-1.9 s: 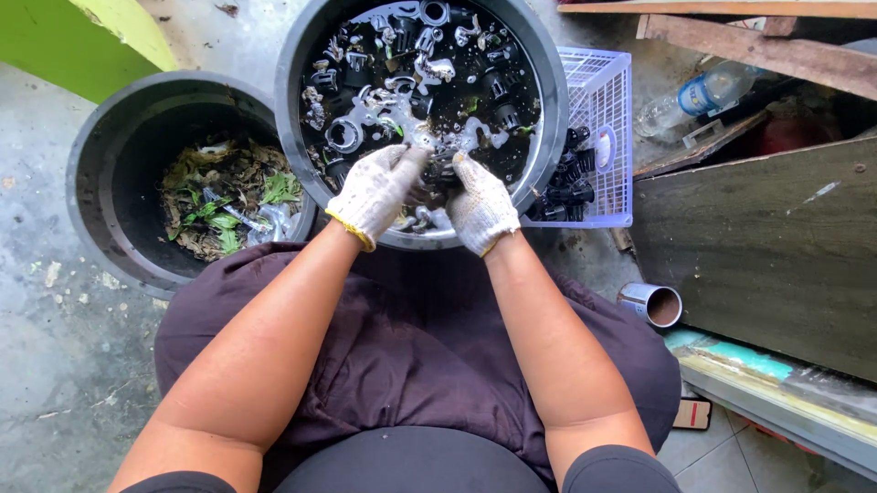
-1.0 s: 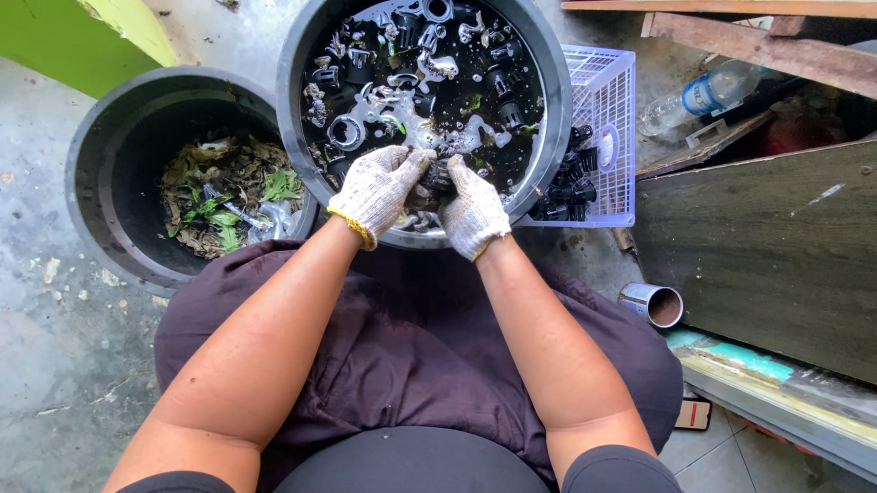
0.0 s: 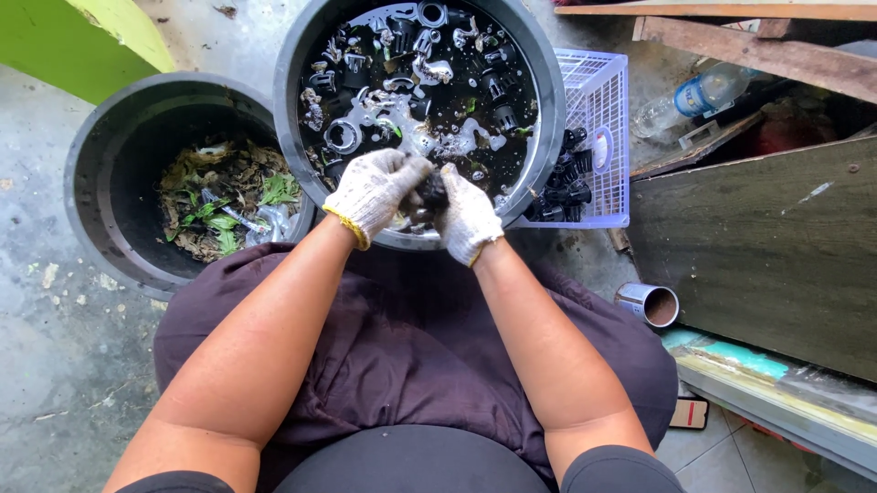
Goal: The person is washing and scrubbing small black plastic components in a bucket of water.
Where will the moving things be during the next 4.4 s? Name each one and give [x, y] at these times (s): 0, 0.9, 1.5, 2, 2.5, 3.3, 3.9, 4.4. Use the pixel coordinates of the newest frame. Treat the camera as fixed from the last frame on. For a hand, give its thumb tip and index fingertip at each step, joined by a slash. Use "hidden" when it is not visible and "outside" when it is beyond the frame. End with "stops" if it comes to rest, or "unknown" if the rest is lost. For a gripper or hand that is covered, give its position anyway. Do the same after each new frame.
black plastic net cup: [430, 190] [460, 161] [431, 173] [429, 179] [430, 184] [440, 169] [441, 177] [432, 173]
left hand: [426, 165]/[423, 182] [403, 153]/[394, 132] [435, 185]/[440, 157] [431, 181]/[437, 162] [428, 176]/[431, 163] [438, 187]/[439, 151] [442, 196]/[442, 152] [430, 187]/[431, 147]
right hand: [448, 164]/[424, 173] [482, 160]/[475, 159] [443, 162]/[427, 155] [443, 169]/[433, 151] [441, 169]/[427, 151] [481, 138]/[440, 151] [475, 147]/[451, 157] [471, 149]/[425, 164]

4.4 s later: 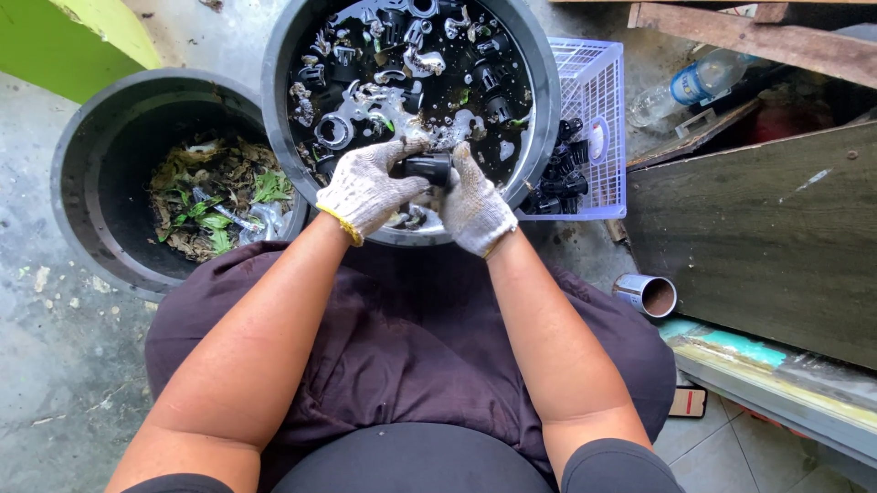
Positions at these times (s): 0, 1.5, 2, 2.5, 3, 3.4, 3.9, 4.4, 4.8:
black plastic net cup: [428, 170] [395, 162] [409, 161] [422, 160] [465, 161] [448, 153] [432, 168] stops
left hand: [426, 184]/[425, 142] [409, 181]/[401, 167] [391, 174]/[391, 168] [418, 182]/[411, 137] [401, 153]/[390, 163] [417, 151]/[412, 132] [417, 163]/[435, 150] [409, 147]/[419, 152] [420, 163]/[422, 158]
right hand: [466, 144]/[420, 161] [383, 138]/[386, 127] [257, 132]/[256, 126] [440, 160]/[436, 163] [479, 156]/[482, 164] [475, 147]/[466, 144] [453, 157]/[434, 152] stops

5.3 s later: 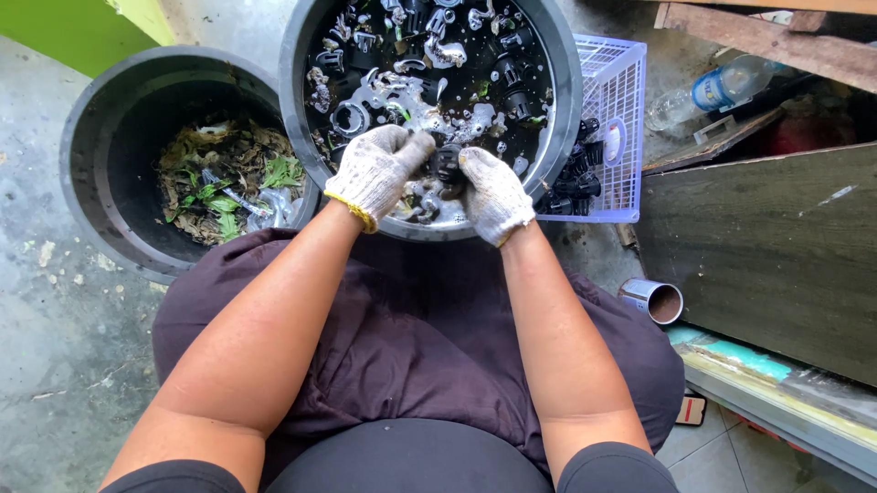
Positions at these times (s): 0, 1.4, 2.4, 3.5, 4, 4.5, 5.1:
black plastic net cup: [449, 163] [470, 151] [469, 153] [483, 157] [497, 147] [595, 147] hidden
left hand: [429, 141]/[415, 163] [452, 164]/[453, 131] [382, 111]/[375, 122] [259, 84]/[250, 44] [157, 94]/[144, 83] [234, 80]/[197, 53] [345, 114]/[323, 87]
right hand: [463, 155]/[449, 153] [478, 152]/[465, 147] [482, 154]/[476, 154] [505, 160]/[502, 156] [515, 154]/[518, 149] [606, 135]/[611, 156] [514, 117]/[533, 101]

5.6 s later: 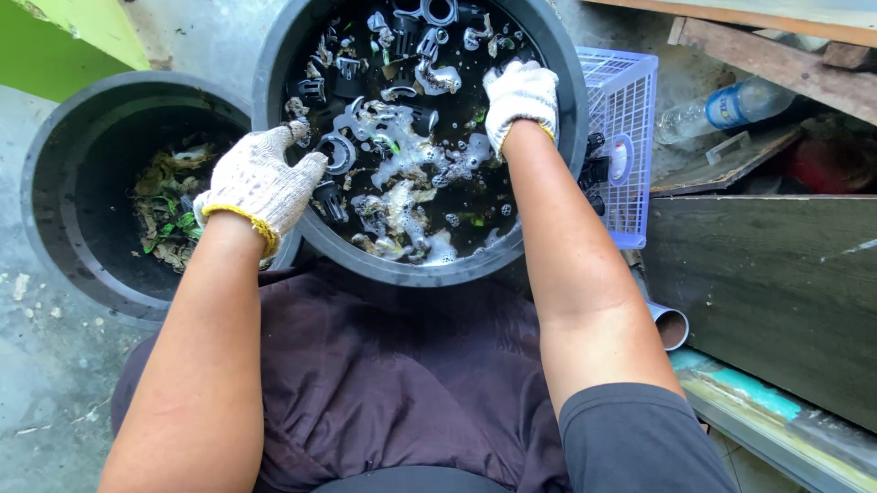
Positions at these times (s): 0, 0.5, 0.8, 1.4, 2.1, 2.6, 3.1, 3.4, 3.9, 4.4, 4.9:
black plastic net cup: hidden [517, 113] [476, 172] [450, 209] [446, 214] [457, 209] [468, 207] [469, 209] [488, 201] [488, 191] [480, 192]
left hand: [321, 157]/[297, 126] [339, 157]/[324, 128] [437, 184]/[434, 194] [450, 218]/[455, 206] [455, 236]/[460, 197] [473, 239]/[465, 193] [457, 221]/[465, 193] [427, 201]/[434, 183] [232, 187]/[194, 138] [274, 118]/[266, 87] [413, 164]/[394, 174]
right hand: [498, 102]/[493, 77] [525, 118]/[533, 117] [494, 181]/[496, 173] [466, 199]/[445, 187] [464, 198]/[443, 193] [484, 191]/[459, 186] [489, 188]/[455, 182] [493, 189]/[458, 183] [470, 210]/[485, 210] [516, 175]/[492, 175] [512, 178]/[479, 174]

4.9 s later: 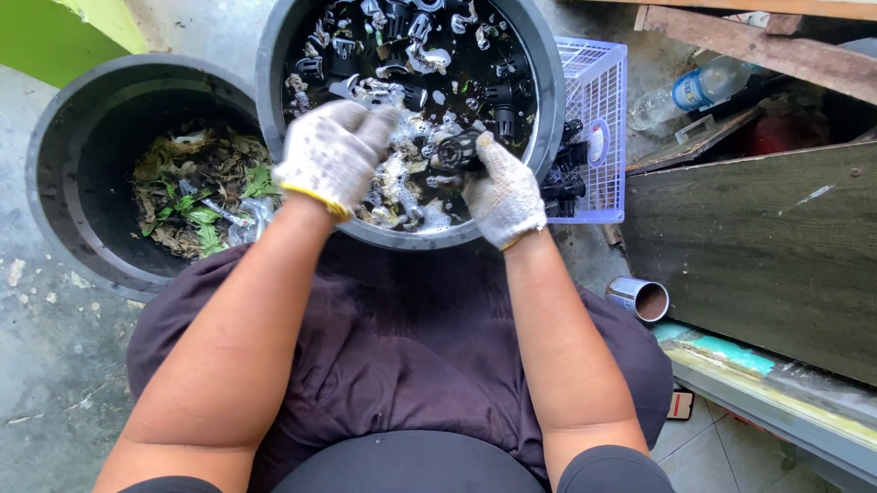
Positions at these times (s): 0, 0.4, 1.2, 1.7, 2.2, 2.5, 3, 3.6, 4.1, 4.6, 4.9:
black plastic net cup: [460, 151] [444, 161] [449, 167] [443, 156] [439, 150] [446, 152] [457, 145] [552, 140] hidden hidden hidden
left hand: [398, 119]/[381, 133] [428, 139]/[431, 146] [449, 189]/[448, 154] [441, 178]/[441, 140] [437, 170]/[435, 132] [434, 173]/[433, 130] [430, 149]/[426, 126] [387, 142]/[383, 125] [360, 130]/[367, 117] [319, 128]/[319, 101] [336, 123]/[322, 108]
right hand: [488, 135]/[459, 134] [470, 143]/[434, 138] [494, 134]/[462, 155] [482, 144]/[476, 148] [478, 148]/[472, 158] [458, 166]/[460, 153] [477, 158]/[467, 158] [552, 147]/[557, 154] [556, 145]/[565, 143] [489, 124]/[505, 106] [503, 147]/[509, 135]

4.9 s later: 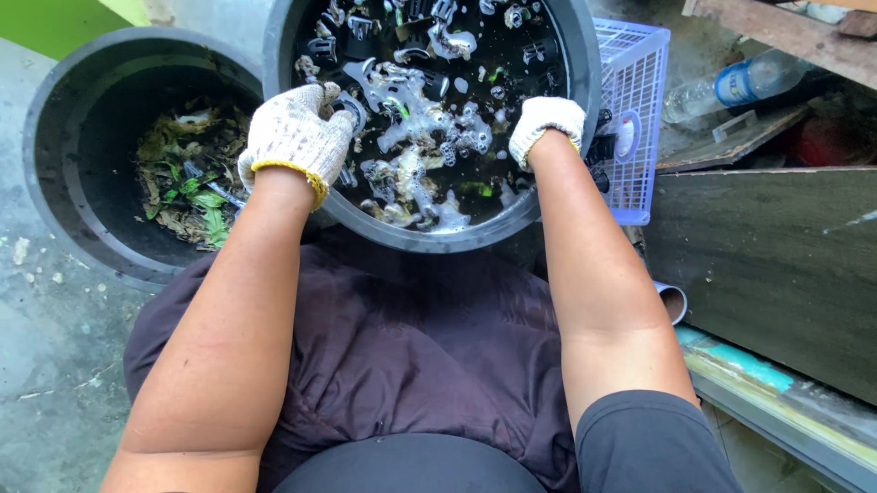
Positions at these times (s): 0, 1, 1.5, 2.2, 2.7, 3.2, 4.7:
black plastic net cup: hidden [479, 152] [455, 170] [448, 161] [451, 175] [454, 184] [580, 126]
black plastic net cup: hidden [427, 151] [397, 133] [397, 133] [397, 133] [397, 133] hidden
left hand: [352, 113]/[336, 94] [428, 185]/[429, 131] [462, 173]/[463, 155] [463, 183]/[462, 152] [473, 202]/[454, 175] [462, 157]/[461, 180] [396, 117]/[390, 106]
right hand: [527, 141]/[534, 127] [500, 149]/[492, 149] [468, 155]/[450, 147] [469, 154]/[449, 148] [480, 149]/[453, 151] [482, 147]/[456, 149] [567, 144]/[577, 144]

